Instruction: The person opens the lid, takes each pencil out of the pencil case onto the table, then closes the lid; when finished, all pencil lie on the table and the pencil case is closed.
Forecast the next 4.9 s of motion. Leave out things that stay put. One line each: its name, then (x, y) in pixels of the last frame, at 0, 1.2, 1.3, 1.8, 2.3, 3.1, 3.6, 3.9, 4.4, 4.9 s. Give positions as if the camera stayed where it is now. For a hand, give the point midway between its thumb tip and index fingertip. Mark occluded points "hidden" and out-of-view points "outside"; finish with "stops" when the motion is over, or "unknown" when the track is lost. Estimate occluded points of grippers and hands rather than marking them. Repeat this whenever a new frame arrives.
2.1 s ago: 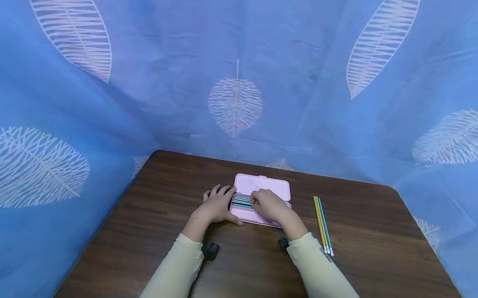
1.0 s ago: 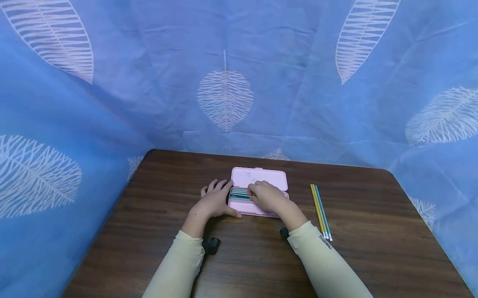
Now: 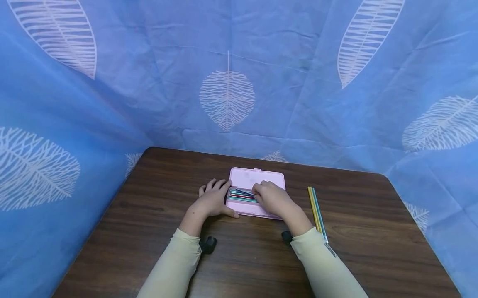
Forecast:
dark blue pencil: (258, 197) (321, 210) (326, 213) (329, 217) (326, 216) (320, 213) stops
right hand: (259, 196) (324, 201) (327, 204) (332, 211) (327, 206) (321, 201) (290, 194) (276, 194) (263, 194) (257, 197)

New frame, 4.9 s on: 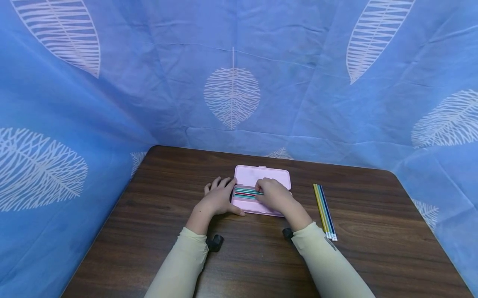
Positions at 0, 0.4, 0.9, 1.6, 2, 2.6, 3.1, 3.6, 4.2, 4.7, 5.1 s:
teal pencil: hidden hidden hidden hidden hidden hidden hidden (251, 193) (253, 195) (266, 194) (278, 189)
right hand: (263, 195) (262, 195) (261, 195) (260, 197) (260, 198) (257, 200) (256, 200) (255, 198) (256, 197) (266, 190) (279, 185)

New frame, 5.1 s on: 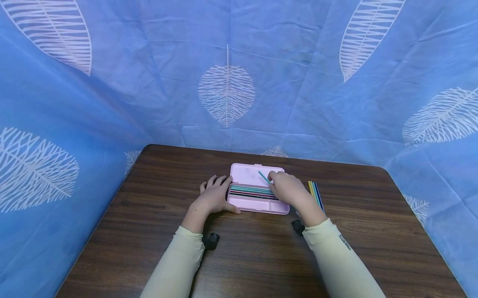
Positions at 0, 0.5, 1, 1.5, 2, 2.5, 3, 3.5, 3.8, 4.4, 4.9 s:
teal pencil: (273, 185) (297, 193) (315, 195) (328, 206) (330, 210) (328, 210) stops
right hand: (274, 183) (295, 181) (315, 183) (330, 195) (329, 198) (328, 196) (322, 190) (285, 186) (269, 192) (263, 194) (262, 195)

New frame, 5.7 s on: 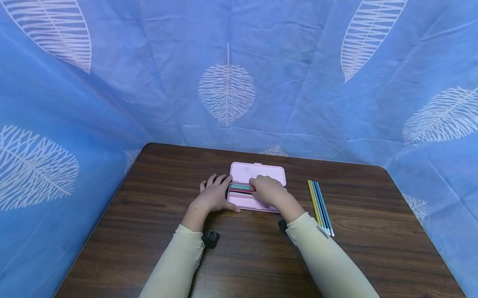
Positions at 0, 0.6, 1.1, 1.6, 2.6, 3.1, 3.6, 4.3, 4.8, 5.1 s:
red pencil: (249, 192) (251, 192) (253, 190) (257, 186) (294, 181) (322, 192) (324, 198) (327, 207) stops
right hand: (260, 193) (258, 192) (258, 191) (262, 186) (298, 180) (324, 188) unknown

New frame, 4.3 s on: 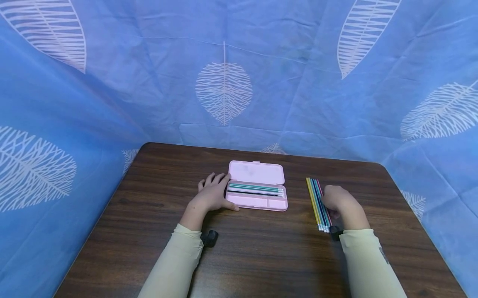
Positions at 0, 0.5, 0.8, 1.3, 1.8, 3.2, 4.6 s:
black pencil: (255, 194) (255, 194) (255, 194) (255, 194) (248, 191) (252, 188) (285, 178)
right hand: (330, 203) (318, 190) (291, 187) (264, 192) (261, 192) (263, 190) (289, 176)

